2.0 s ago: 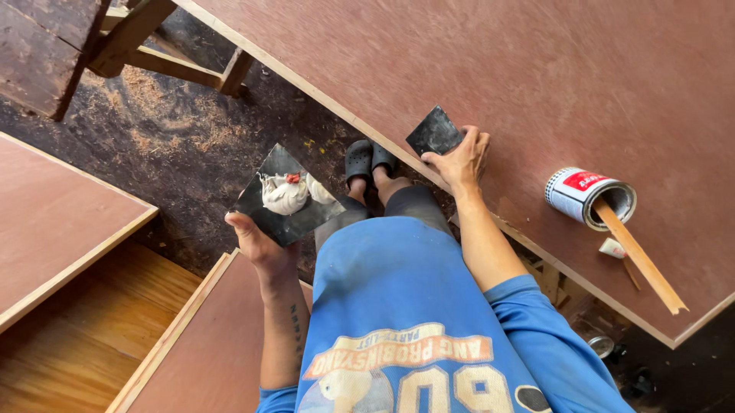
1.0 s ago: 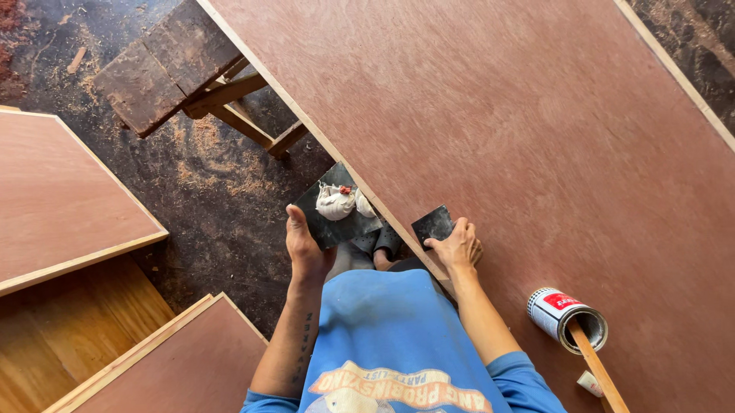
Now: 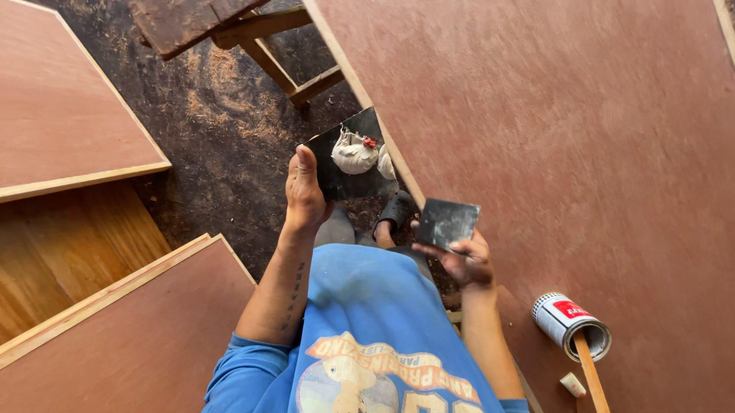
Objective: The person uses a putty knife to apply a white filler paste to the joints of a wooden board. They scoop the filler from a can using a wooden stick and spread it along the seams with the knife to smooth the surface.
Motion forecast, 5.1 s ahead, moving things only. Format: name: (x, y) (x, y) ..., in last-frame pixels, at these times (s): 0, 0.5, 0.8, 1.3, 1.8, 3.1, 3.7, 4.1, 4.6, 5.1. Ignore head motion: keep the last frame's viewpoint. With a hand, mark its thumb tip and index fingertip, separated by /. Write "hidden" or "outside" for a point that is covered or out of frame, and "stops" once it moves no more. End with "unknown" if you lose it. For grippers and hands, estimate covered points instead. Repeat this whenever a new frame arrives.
metal plate with filler paste: (351, 157) (72, 136) outside outside outside outside outside outside outside outside
flat metal putty scraper: (447, 225) (239, 118) (173, 70) outside outside outside outside outside outside outside
left hand: (300, 151)/(339, 146) outside/(57, 117) outside outside outside outside outside outside outside outside
right hand: (456, 246)/(438, 210) (260, 114)/(223, 95) (166, 52)/(178, 41) outside outside outside outside outside outside outside

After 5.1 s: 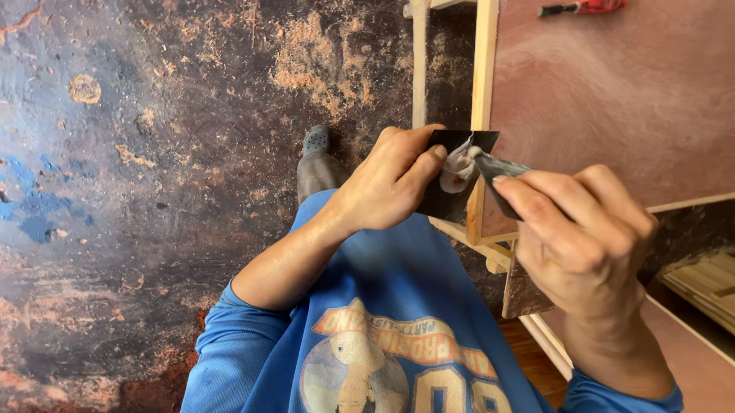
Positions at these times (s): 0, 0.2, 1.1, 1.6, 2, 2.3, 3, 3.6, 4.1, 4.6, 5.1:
metal plate with filler paste: (456, 173) (467, 174) (501, 184) (503, 184) (496, 179) (498, 187) (510, 187) (506, 186) (507, 186) (494, 185) (494, 192)
flat metal putty scraper: (505, 180) (503, 209) (529, 212) (550, 194) (528, 213) (535, 213) (544, 198) (552, 204) (565, 209) (533, 215) (540, 208)
left hand: (443, 143)/(451, 148) (453, 146)/(459, 154) (495, 158)/(494, 167) (496, 162)/(496, 167) (488, 158)/(491, 163) (492, 165)/(491, 170) (501, 170)/(501, 171) (496, 168)/(498, 165) (494, 166)/(495, 172) (483, 166)/(479, 174) (483, 173)/(480, 179)
right hand: (526, 186)/(503, 177) (516, 218)/(497, 209) (543, 222)/(524, 216) (548, 218)/(540, 211) (543, 231)/(521, 220) (551, 233)/(529, 220) (558, 228)/(542, 207) (556, 234)/(534, 218) (562, 225)/(542, 209) (543, 244)/(527, 221) (547, 244)/(526, 221)

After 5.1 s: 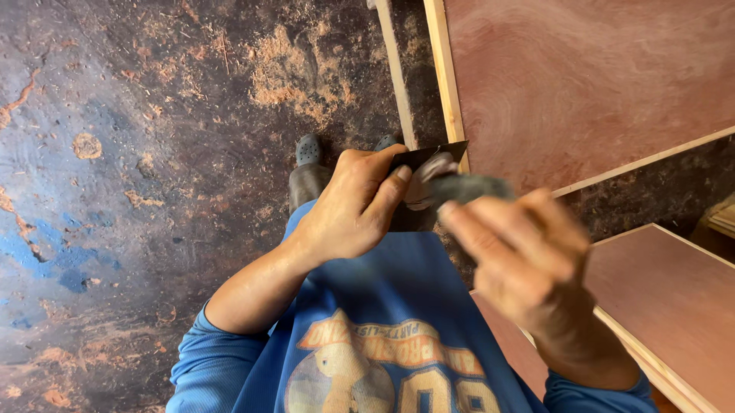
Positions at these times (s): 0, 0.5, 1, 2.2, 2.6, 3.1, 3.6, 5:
metal plate with filler paste: (424, 184) (430, 190) (433, 189) (424, 173) (427, 170) (425, 161) (424, 158) (405, 179)
flat metal putty scraper: (471, 192) (493, 194) (490, 202) (466, 201) (496, 176) (470, 191) (462, 201) (448, 187)
left hand: (406, 167)/(410, 172) (411, 177)/(415, 181) (414, 173)/(414, 179) (407, 163)/(413, 161) (409, 161)/(417, 158) (406, 147)/(407, 157) (405, 143)/(407, 157) (382, 164)/(385, 176)
right hand: (487, 227)/(456, 208) (504, 220)/(475, 205) (497, 222)/(466, 210) (491, 226)/(460, 204) (511, 198)/(475, 172) (483, 215)/(454, 196) (487, 213)/(453, 194) (470, 219)/(438, 197)

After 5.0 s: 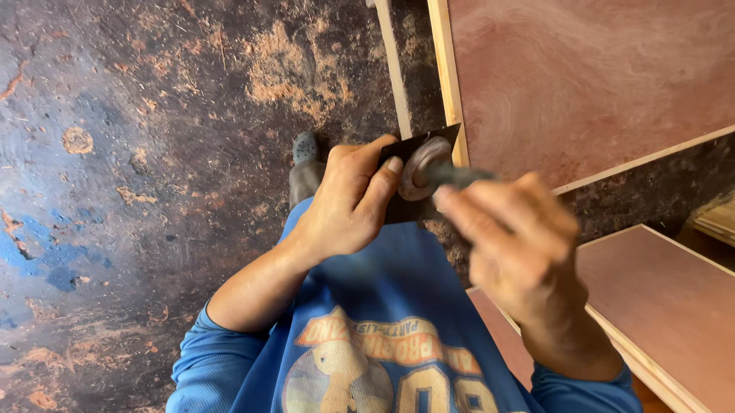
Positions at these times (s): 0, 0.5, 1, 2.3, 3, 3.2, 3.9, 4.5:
metal plate with filler paste: (419, 172) (425, 171) (418, 153) (412, 151) (416, 157) (421, 161) (416, 165) (399, 158)
flat metal putty scraper: (462, 180) (491, 176) (457, 206) (462, 175) (460, 169) (487, 172) (454, 211) (486, 219)
left hand: (396, 157)/(399, 169) (403, 160)/(402, 170) (398, 143)/(400, 156) (391, 141)/(390, 153) (393, 147)/(391, 158) (398, 152)/(398, 160) (390, 150)/(395, 157) (357, 119)/(386, 115)
right hand: (482, 212)/(453, 189) (506, 193)/(476, 174) (474, 219)/(441, 198) (473, 185)/(449, 177) (476, 195)/(448, 180) (494, 190)/(467, 172) (475, 223)/(446, 205) (456, 250)/(457, 230)

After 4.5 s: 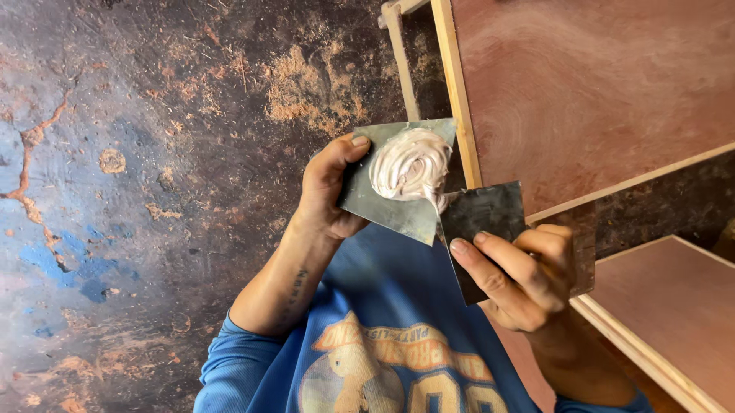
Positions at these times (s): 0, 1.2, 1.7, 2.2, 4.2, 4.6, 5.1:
metal plate with filler paste: (402, 176) (426, 145) (408, 149) (373, 122) hidden hidden hidden
flat metal putty scraper: (486, 233) (481, 217) (528, 210) (419, 216) (480, 75) (464, 9) (450, 13)
left hand: (360, 140)/(388, 135) (384, 127)/(401, 135) (370, 124)/(395, 120) (333, 100)/(357, 96) outside outside outside
right hand: (458, 263)/(457, 245) (468, 219)/(493, 227) (544, 206)/(560, 168) (430, 195)/(422, 177) (480, 77)/(480, 73) outside outside

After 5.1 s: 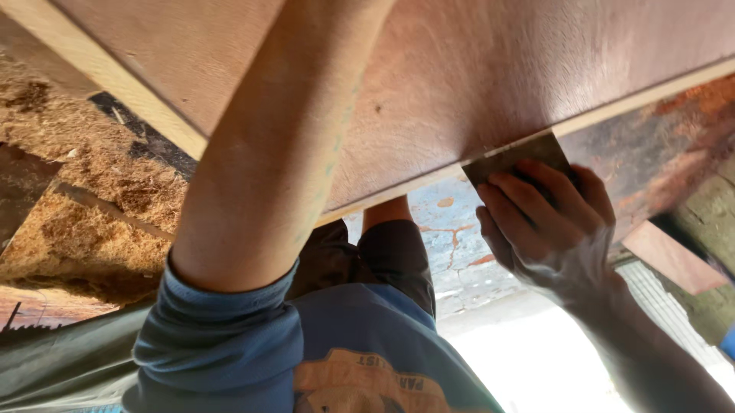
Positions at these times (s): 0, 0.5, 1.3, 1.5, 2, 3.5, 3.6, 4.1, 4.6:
metal plate with filler paste: hidden hidden (308, 148) (321, 143) (342, 116) (265, 103) (281, 103) (503, 77) outside
flat metal putty scraper: (519, 168) (575, 140) (661, 100) (689, 90) outside (529, 182) (550, 189) outside outside
left hand: (153, 45)/outside (180, 73)/(268, 14) (183, 143)/(277, 73) (195, 156)/(288, 83) (224, 128)/(317, 72) (92, 118)/(239, 38) (128, 121)/(256, 39) (452, 54)/(487, 2) outside
right hand: (477, 206)/(485, 188) (529, 173)/(530, 159) (605, 143)/(614, 129) (633, 131)/(643, 123) (677, 108)/(692, 99) (482, 218)/(489, 197) (510, 222)/(517, 195) (724, 98)/outside outside

